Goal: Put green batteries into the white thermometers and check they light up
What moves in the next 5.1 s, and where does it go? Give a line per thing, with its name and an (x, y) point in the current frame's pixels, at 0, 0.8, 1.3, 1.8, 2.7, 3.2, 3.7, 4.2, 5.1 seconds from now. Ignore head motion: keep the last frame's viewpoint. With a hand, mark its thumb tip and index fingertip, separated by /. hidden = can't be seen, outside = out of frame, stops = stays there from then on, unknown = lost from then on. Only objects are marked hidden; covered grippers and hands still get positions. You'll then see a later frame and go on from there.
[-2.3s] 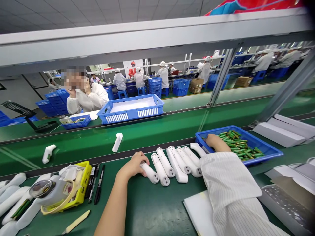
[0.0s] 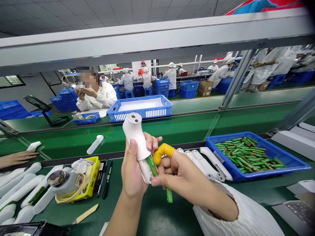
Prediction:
white thermometer: (140, 147) (156, 149) hidden hidden (150, 137) (136, 144) (132, 140) stops
white thermometer: (172, 174) (172, 174) (172, 174) (172, 174) (172, 174) (172, 174) (172, 174) (170, 173) (144, 144)
pair of green batteries: (160, 178) (165, 164) (163, 153) hidden hidden hidden hidden hidden hidden
pair of green batteries: hidden hidden hidden hidden hidden hidden hidden (225, 129) (172, 142)
left hand: (135, 135)/(146, 145) (145, 138)/(152, 133) (145, 144)/(145, 132) (147, 138)/(147, 128) (146, 133)/(149, 129) (139, 150)/(135, 141) (150, 155)/(154, 152) (162, 177)/(165, 169) (139, 131)/(143, 128)
right hand: (146, 183)/(152, 168) (162, 158)/(169, 150) (154, 170)/(154, 145) (161, 151)/(157, 145) (175, 133)/(173, 140) (213, 143)/(218, 146) (212, 146)/(213, 145) (221, 130)/(220, 132) (170, 137)/(171, 138)

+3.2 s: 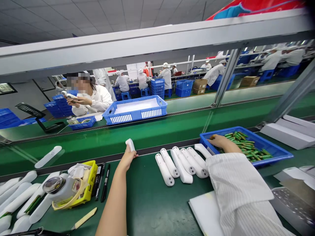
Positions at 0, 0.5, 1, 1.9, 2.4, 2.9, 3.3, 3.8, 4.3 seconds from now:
white thermometer: (130, 146) (124, 142) stops
white thermometer: (164, 169) (164, 169) (161, 171) (134, 145) (128, 144) (130, 145) (131, 143) (136, 143) (132, 140)
pair of green batteries: hidden hidden (216, 125) (162, 141) (143, 158) (144, 156) (148, 151) (152, 151) hidden
left hand: (136, 151)/(131, 142) (146, 155)/(150, 152) (158, 176)/(161, 168) (131, 133)/(135, 130) (124, 134)/(130, 131) (126, 134)/(133, 134) (127, 136)/(130, 129) (137, 135)/(140, 132) (134, 136)/(127, 131)
right hand: (206, 139)/(211, 142) (205, 142)/(206, 142) (212, 127)/(211, 128) (160, 136)/(161, 137) (139, 167)/(139, 163) (142, 154)/(138, 149) (150, 148)/(148, 144) (147, 151)/(151, 146) (147, 151)/(144, 142)

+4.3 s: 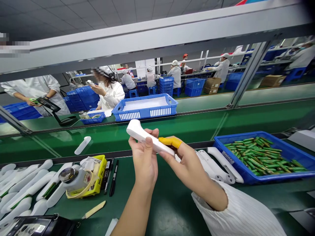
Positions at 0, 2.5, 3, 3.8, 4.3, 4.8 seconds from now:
white thermometer: (150, 139) (84, 142) stops
white thermometer: hidden (177, 168) (162, 159) (142, 153) (136, 153) (138, 155)
pair of green batteries: hidden hidden hidden (170, 156) (148, 162) (154, 163)
left hand: (149, 134)/(140, 128) (190, 193)/(186, 175) (160, 171)/(163, 155) (127, 131)/(137, 129) (121, 133)/(131, 132) (122, 132)/(135, 135)
right hand: (161, 151)/(158, 141) (219, 140)/(227, 147) unknown

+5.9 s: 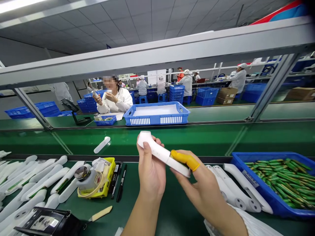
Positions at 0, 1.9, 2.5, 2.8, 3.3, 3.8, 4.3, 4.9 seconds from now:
white thermometer: (163, 154) (178, 147) (160, 148) (159, 146) stops
white thermometer: (207, 187) (207, 187) (207, 187) (207, 187) (198, 194) (166, 162) (156, 158) (160, 158)
pair of green batteries: hidden hidden hidden hidden (244, 141) (203, 154) (168, 175) (190, 170)
left hand: (142, 140)/(147, 134) (167, 145)/(167, 140) (154, 154)/(149, 147) (161, 154)/(154, 145) (200, 200)/(207, 200) (158, 139)/(174, 145) (144, 138)/(157, 136) (148, 140)/(162, 145)
right hand: (173, 169)/(171, 155) (242, 163)/(245, 164) (239, 160)/(242, 163) (241, 157)/(243, 159) (243, 135)/(241, 139) (202, 150)/(196, 146) (165, 187)/(173, 183) (200, 166)/(194, 150)

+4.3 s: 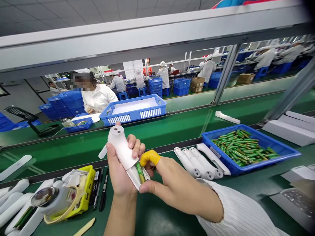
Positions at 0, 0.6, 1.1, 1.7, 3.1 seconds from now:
white thermometer: (127, 157) (134, 156) (142, 155) (140, 146) (148, 141)
pair of green batteries: (141, 172) (155, 163) (160, 165) hidden hidden
left hand: (108, 139)/(123, 134) (116, 140)/(132, 142) (125, 142)/(139, 139) (137, 143)/(135, 129) (151, 144)/(147, 129)
right hand: (138, 185)/(147, 178) (164, 156)/(158, 141) (150, 159)/(153, 152) (156, 153)/(154, 147) (151, 146)/(149, 153)

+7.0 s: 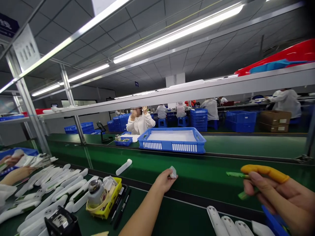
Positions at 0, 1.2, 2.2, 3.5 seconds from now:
white thermometer: (173, 173) (141, 182) (157, 185) (161, 184)
pair of green batteries: (241, 184) (150, 200) (165, 189) hidden
left hand: (173, 170)/(174, 170) (137, 162)/(146, 171) (148, 168)/(146, 159) (150, 182)/(164, 171)
right hand: (246, 173)/(244, 170) (146, 204)/(148, 207) (162, 188)/(165, 182) (166, 188)/(170, 206)

